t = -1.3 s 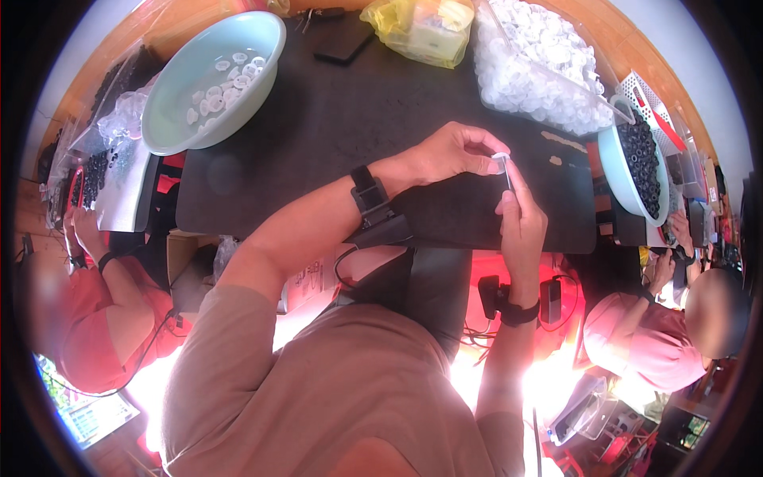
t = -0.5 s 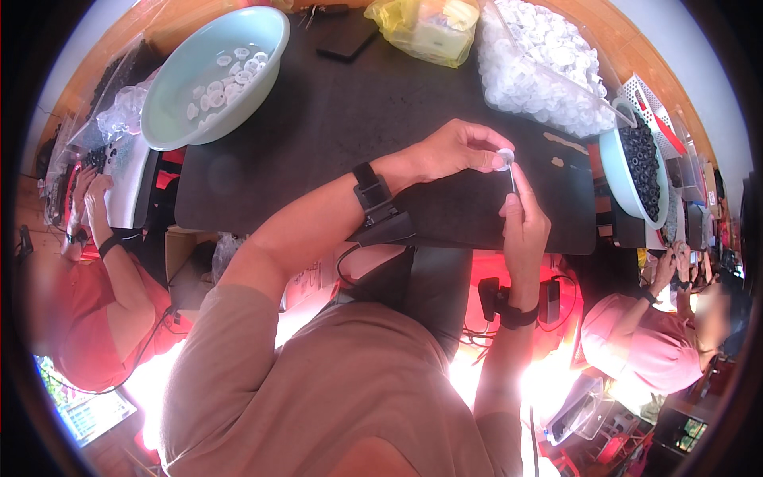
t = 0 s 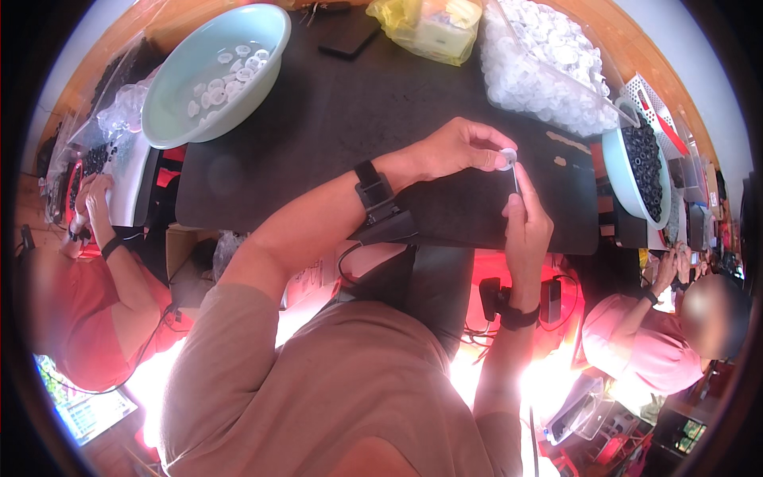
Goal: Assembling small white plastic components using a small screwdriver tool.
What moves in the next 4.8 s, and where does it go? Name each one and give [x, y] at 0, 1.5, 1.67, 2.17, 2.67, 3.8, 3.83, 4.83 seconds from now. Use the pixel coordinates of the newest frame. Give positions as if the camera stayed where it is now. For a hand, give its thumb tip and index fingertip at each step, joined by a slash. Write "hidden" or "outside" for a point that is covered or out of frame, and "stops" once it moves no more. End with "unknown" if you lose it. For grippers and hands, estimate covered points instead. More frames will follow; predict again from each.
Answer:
small yellow-handled screwdriver: [519, 192] [530, 180] [527, 195] [519, 196] [518, 194] [524, 199] [527, 199] [517, 190]
right hand: [516, 196]/[519, 167] [516, 177]/[532, 146] [517, 192]/[526, 164] [517, 199]/[518, 170] [517, 198]/[518, 170] [522, 203]/[523, 175] [523, 203]/[524, 175] [516, 195]/[516, 166]

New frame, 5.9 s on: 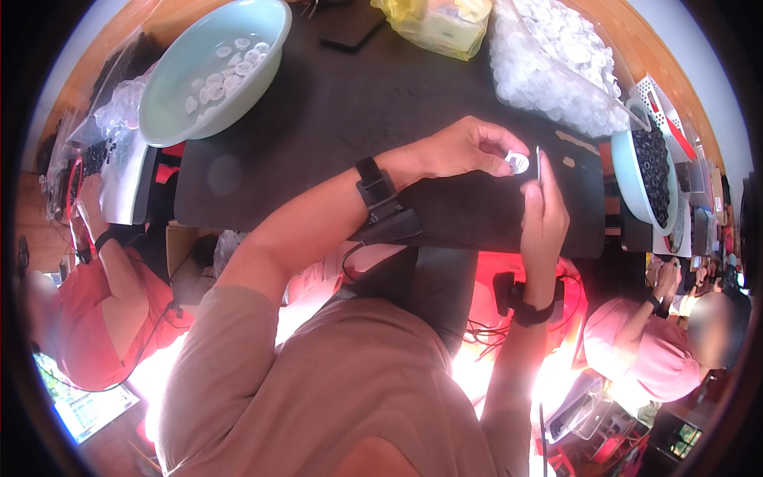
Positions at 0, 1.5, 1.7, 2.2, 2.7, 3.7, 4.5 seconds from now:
small yellow-handled screwdriver: [539, 181] hidden hidden [533, 195] [518, 192] [521, 188] [537, 200]
right hand: [529, 183]/[539, 155] [518, 203]/[521, 173] [516, 202]/[518, 171] [527, 199]/[528, 168] [516, 196]/[518, 166] [517, 192]/[519, 163] [528, 204]/[536, 174]

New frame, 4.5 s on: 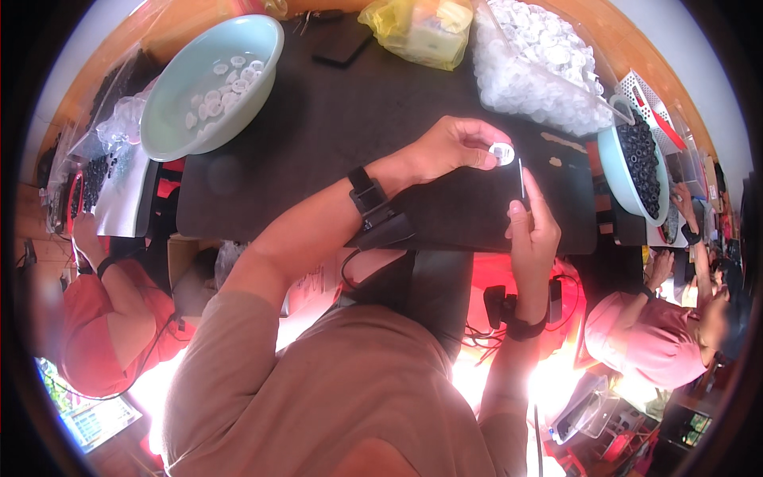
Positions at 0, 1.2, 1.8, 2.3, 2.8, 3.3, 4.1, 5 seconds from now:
small yellow-handled screwdriver: [525, 200] [510, 189] [507, 184] [504, 181] [501, 181] [504, 181] [525, 175] [527, 178]
small round white plastic component: [502, 154] [501, 153] [500, 156] [292, 23] hidden hidden hidden hidden
small round white plastic component: hidden hidden hidden hidden hidden hidden [497, 148] [503, 166]
left hand: [495, 164]/[508, 145] [493, 160]/[507, 146] [489, 165]/[501, 151] [293, 39]/[295, 20] [425, 3]/outside [560, 62]/[559, 50] [495, 153]/[505, 136] [499, 171]/[510, 158]
right hand: [516, 204]/[522, 176] [507, 193]/[511, 165] [494, 193]/[501, 162] [494, 183]/[503, 156] [488, 182]/[497, 156] [488, 183]/[499, 159] [511, 172]/[519, 150] [506, 172]/[510, 168]

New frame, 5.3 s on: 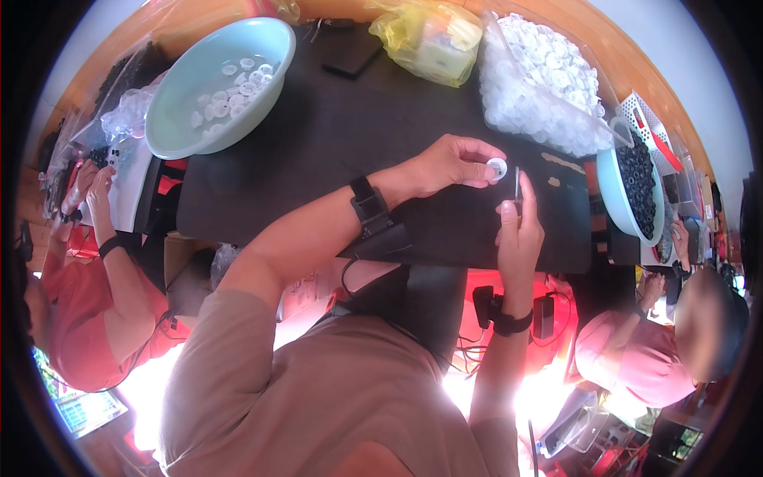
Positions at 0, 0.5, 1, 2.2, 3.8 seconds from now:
small yellow-handled screwdriver: [517, 203] [508, 206] [509, 207] [510, 207] [518, 226]
left hand: [493, 174]/[502, 159] [494, 174]/[504, 159] [495, 176]/[504, 161] [495, 183]/[504, 169] [492, 192]/[509, 172]
right hand: [507, 203]/[514, 184] [506, 209]/[509, 185] [507, 208]/[512, 182] [506, 211]/[511, 183] [503, 222]/[524, 190]

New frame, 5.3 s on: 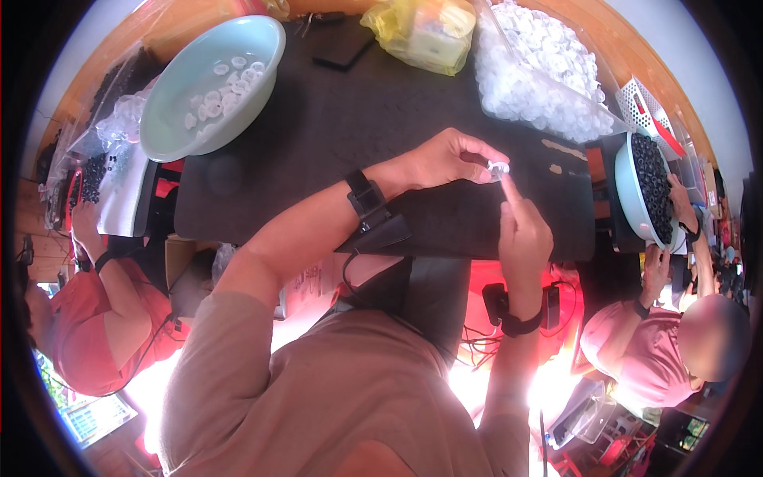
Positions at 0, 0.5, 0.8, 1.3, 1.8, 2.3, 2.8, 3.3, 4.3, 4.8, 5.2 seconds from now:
small yellow-handled screwdriver: hidden hidden hidden [515, 205] [509, 198] [508, 196] [508, 196] [509, 197] hidden hidden [496, 186]
small round white plastic component: [498, 169] [499, 165] [494, 168] [498, 159] [497, 159] [498, 159] [499, 159] [499, 159] [493, 167] [497, 157] [496, 148]
left hand: [487, 178]/[505, 163] [488, 174]/[505, 158] [483, 177]/[500, 162] [488, 166]/[502, 150] [489, 165]/[504, 150] [489, 165]/[505, 152] [489, 164]/[504, 152] [490, 164]/[505, 151] [483, 173]/[499, 161] [486, 163]/[502, 149] [478, 148]/[495, 136]
right hand: [509, 206]/[507, 174] [503, 204]/[504, 173] [500, 207]/[497, 174] [512, 207]/[517, 180] [509, 202]/[511, 174] [506, 200]/[507, 171] [505, 200]/[506, 170] [507, 201]/[508, 171] [502, 201]/[502, 175] [501, 199]/[504, 167] [492, 190]/[498, 159]

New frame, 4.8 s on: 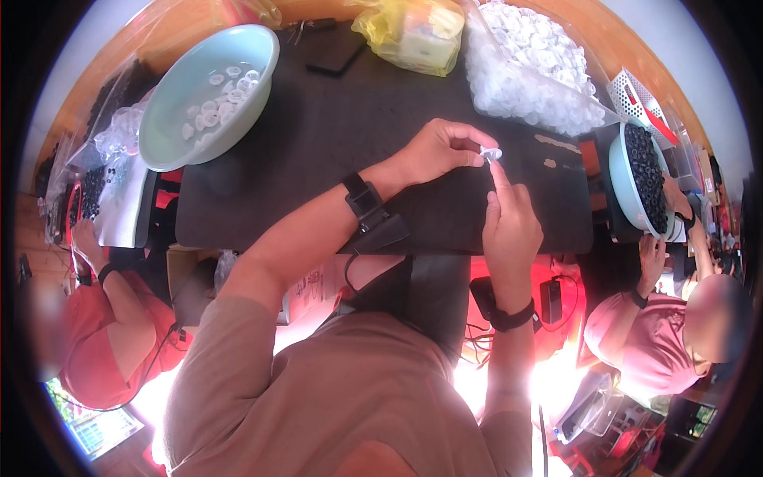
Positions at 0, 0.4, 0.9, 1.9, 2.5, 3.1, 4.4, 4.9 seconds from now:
small yellow-handled screwdriver: hidden [490, 182] [492, 183] [492, 184] [527, 187] [528, 182] [506, 194] [509, 197]
small round white plastic component: [490, 154] [488, 145] [228, 77] hidden hidden hidden hidden hidden
small round white plastic component: hidden hidden hidden hidden [510, 151] [500, 170] [494, 160] [494, 165]
left hand: [479, 161]/[495, 146] [471, 147]/[486, 134] [232, 76]/[228, 62] [521, 36]/[527, 33] [506, 137]/[508, 139] [495, 177]/[507, 164] [489, 171]/[499, 153] [490, 175]/[499, 158]
right hand: [496, 195]/[497, 164] [487, 186]/[490, 156] [478, 187]/[490, 158] [482, 188]/[492, 165] [508, 183]/[516, 162] [507, 176]/[513, 162] [505, 198]/[506, 173] [508, 200]/[509, 175]

